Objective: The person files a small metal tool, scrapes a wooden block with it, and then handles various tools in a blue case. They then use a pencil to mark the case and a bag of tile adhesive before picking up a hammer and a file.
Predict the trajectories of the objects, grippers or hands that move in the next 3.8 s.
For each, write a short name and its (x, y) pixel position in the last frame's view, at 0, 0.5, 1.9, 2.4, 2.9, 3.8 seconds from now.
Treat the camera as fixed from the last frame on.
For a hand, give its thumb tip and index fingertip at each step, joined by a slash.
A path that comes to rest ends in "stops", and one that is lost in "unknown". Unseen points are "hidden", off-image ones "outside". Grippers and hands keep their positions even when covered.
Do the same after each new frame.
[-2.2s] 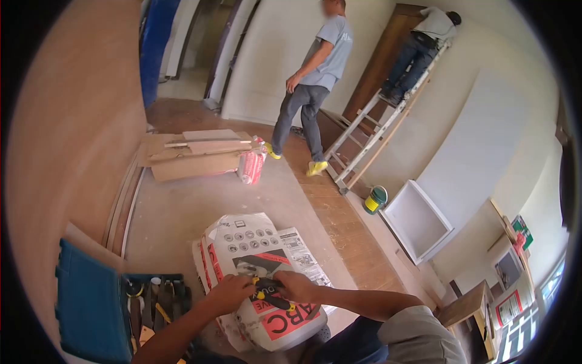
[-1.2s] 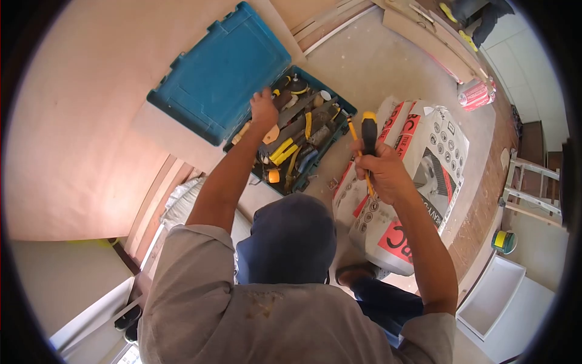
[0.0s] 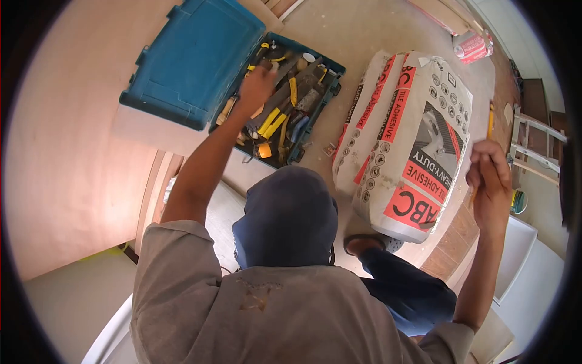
teal plastic tool case with hinged lid: (236, 82) (236, 82) (233, 77) (277, 93) (349, 128) hidden
yellow pencil: (488, 132) (504, 193) (504, 181) (509, 203) (512, 226) (483, 327)
left hand: (276, 72)/(265, 72) (296, 82)/(285, 86) (160, 87)/(139, 85) unknown
right hand: (483, 153)/(473, 144) (496, 206)/(491, 200) (501, 187)/(507, 169) unknown

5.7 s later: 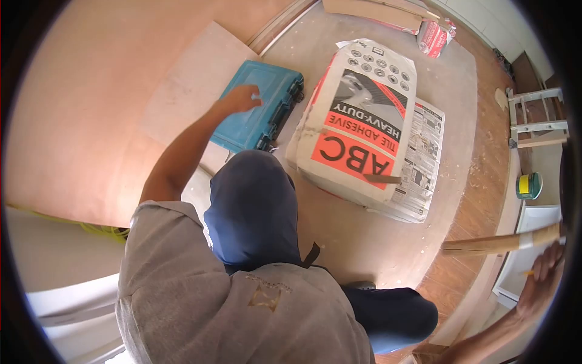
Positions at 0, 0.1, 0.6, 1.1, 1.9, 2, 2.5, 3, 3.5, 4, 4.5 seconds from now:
teal plastic tool case with hinged lid: (259, 105) (259, 105) (259, 105) (259, 105) (243, 102) (236, 98) (232, 97) (234, 92) (249, 104) (255, 113) (255, 113)
yellow pencil: (533, 271) (534, 231) (292, 31) (261, 114) (272, 118) (269, 115) (263, 105) (243, 104) (272, 121) (278, 163) (282, 155)
claw hammer with wooden handle: (514, 242) (502, 217) (266, 65) (253, 93) (268, 105) (263, 108) (259, 100) (243, 99) hidden hidden hidden
left hand: (263, 100)/(257, 92) (267, 112)/(264, 99) (253, 77)/(270, 77) (248, 75)/(254, 76) (208, 90)/(215, 73) (193, 80)/(198, 63) (186, 76)/(192, 62) (189, 78)/(195, 63) (248, 121)/(252, 99) (272, 128)/(267, 104) (274, 125)/(268, 101)

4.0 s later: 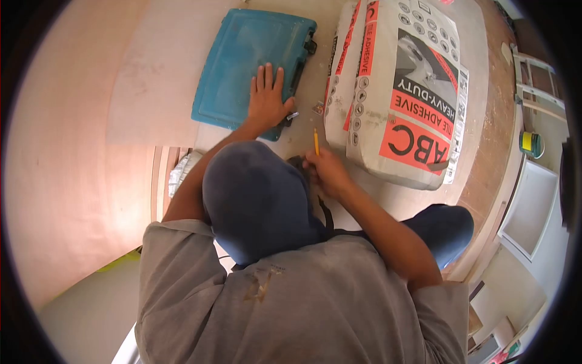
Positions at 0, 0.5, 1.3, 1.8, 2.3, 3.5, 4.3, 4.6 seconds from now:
teal plastic tool case with hinged lid: (255, 73) (254, 73) (254, 74) (254, 73) hidden (254, 70) (245, 66) (248, 65)
yellow pencil: (316, 146) (302, 122) (303, 125) (302, 127) (295, 129) (307, 137) hidden hidden
left hand: (292, 96)/(280, 66) (293, 91)/(281, 61) (290, 92)/(278, 62) (279, 110)/(281, 64) unknown
right hand: (307, 150)/(303, 151) (295, 119)/(294, 120) (290, 125)/(291, 124) (291, 121)/(289, 117) (285, 121)/(288, 118) (303, 140)/(303, 145) (330, 173)/(330, 173) (333, 168)/(333, 168)

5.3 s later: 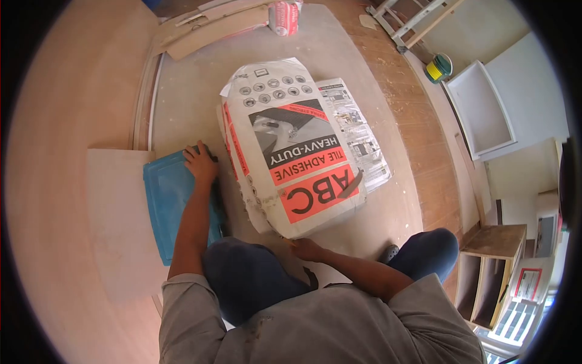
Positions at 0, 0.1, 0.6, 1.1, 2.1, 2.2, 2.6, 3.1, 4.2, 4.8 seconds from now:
yellow pencil: hidden hidden (368, 235) (369, 234) (383, 194) (375, 193) (364, 191) (239, 236) (227, 215) (218, 169)
left hand: (211, 159)/(199, 140) (210, 158)/(200, 140) (212, 139)/(199, 127) (296, 137)/(300, 130) (210, 266)/(219, 268) (210, 261)/(223, 261) (209, 249)/(219, 255) (209, 250)/(219, 251) (207, 252)/(220, 250) (208, 245)/(213, 252)
right hand: (291, 245)/(291, 243) (299, 250)/(299, 248) (372, 246)/(374, 245) (378, 240)/(377, 236) (375, 194)/(369, 198) (367, 190)/(361, 194) (355, 193)/(351, 198) (224, 234)/(227, 239) (217, 218)/(222, 221) (205, 154)/(210, 162)

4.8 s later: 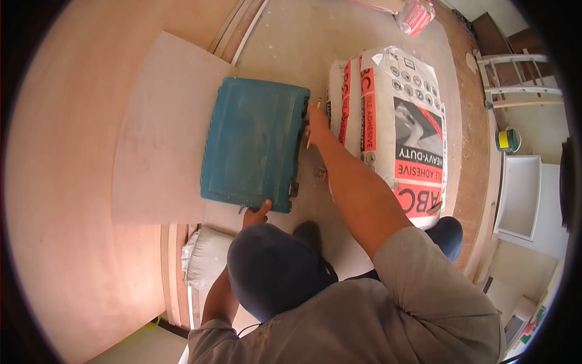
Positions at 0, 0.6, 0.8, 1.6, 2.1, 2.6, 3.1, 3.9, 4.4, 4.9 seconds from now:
yellow pencil: (314, 123) (324, 105) (310, 117) (288, 115) (309, 134) (305, 179) (311, 189) (295, 194) (321, 140) (319, 115)
left hand: (269, 196)/(265, 204) (270, 198)/(267, 205) (269, 198)/(266, 207) (276, 203)/(267, 186) (264, 228)/(257, 217) (293, 164)/(291, 144) (291, 163)/(291, 143) unknown
right hand: (309, 101)/(307, 111) (309, 104)/(314, 110) (302, 120)/(308, 124) (266, 113)/(276, 111) (294, 131)/(299, 134) (301, 182)/(300, 180) (300, 191)/(297, 190) (295, 198)/(294, 192) (314, 137)/(311, 142) (306, 116)/(310, 116)

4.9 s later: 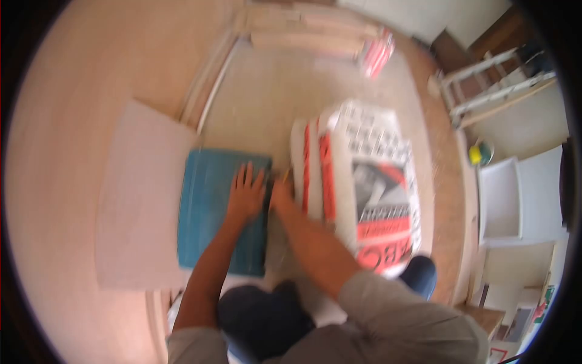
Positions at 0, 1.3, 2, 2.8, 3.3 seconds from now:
teal plastic tool case with hinged lid: (224, 211) (223, 217) (225, 214) (456, 296) hidden
yellow pencil: (285, 177) (279, 193) (281, 188) (469, 269) (478, 254)
left hand: (263, 186)/(261, 168) (262, 185)/(260, 168) (263, 185)/(265, 168) (300, 200)/(293, 185) (489, 260)/(478, 261)
right hand: (272, 180)/(276, 179) (273, 175)/(271, 177) (274, 181)/(274, 174) (463, 291)/(453, 286) (477, 265)/(473, 261)

